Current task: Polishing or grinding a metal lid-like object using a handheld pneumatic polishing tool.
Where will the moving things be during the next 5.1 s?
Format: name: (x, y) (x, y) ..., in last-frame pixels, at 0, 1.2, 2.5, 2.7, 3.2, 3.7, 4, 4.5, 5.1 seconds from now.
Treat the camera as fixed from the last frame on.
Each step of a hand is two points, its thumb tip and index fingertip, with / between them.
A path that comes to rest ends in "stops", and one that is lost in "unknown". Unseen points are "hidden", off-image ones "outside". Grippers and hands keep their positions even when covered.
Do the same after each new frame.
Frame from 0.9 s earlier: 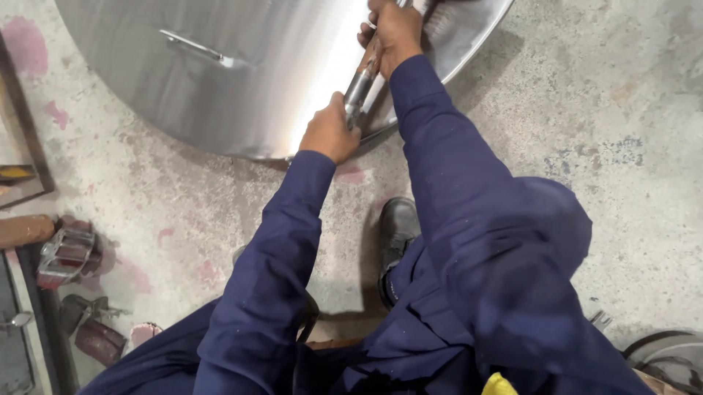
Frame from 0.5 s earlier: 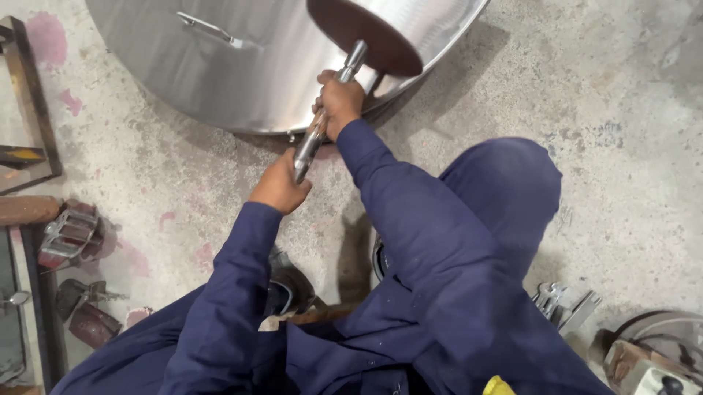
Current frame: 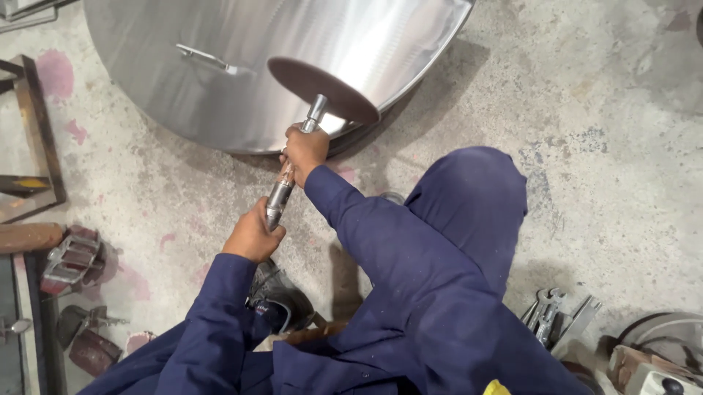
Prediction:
metal polishing tool with maroon abrasive disc: (310, 126) (350, 81) outside (414, 13) (308, 107) (343, 78) (368, 55) (316, 110) (306, 97)
left hand: (282, 226)/(273, 202) (311, 184)/(302, 159) (388, 114)/(377, 96) (370, 129)/(360, 108) (274, 211)/(262, 180) (308, 189)/(296, 158) (331, 168)/(316, 140) (280, 215)/(272, 186) (270, 206)/(263, 177)
right hand: (288, 128)/(290, 126) (328, 85)/(328, 88) (406, 8)/(407, 12) (392, 25)/(392, 26) (289, 111)/(290, 110) (323, 83)/(322, 86) (344, 65)/(344, 66) (296, 118)/(296, 118) (284, 105)/(285, 107)

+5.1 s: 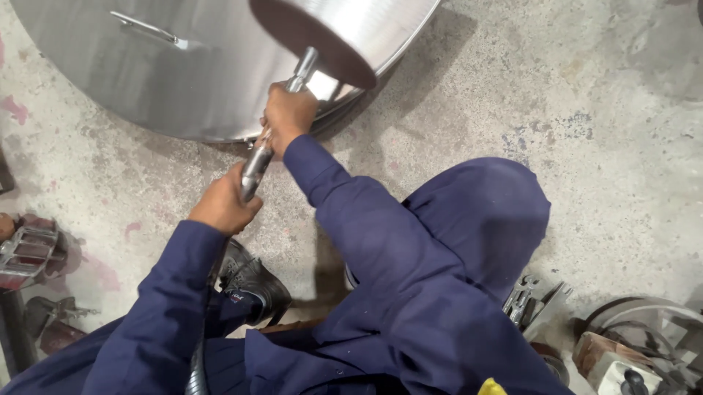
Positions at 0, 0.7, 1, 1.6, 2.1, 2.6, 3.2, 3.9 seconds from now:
metal polishing tool with maroon abrasive disc: (295, 84) outside (415, 1) (296, 107) (248, 146) (178, 162) (191, 155) (86, 181)
left hand: (259, 203)/(250, 171) (388, 125)/(375, 102) (380, 133)/(364, 106) (273, 224)/(260, 196) (237, 261)/(223, 233) (192, 304)/(177, 285) (210, 288)/(186, 275) (205, 351)/(178, 298)
right hand: (271, 93)/(272, 96) (405, 7)/(403, 7) (390, 11)/(388, 14) (278, 111)/(277, 116) (231, 152)/(232, 158) (149, 171)/(167, 169) (170, 161)/(186, 161) (102, 120)/(144, 132)

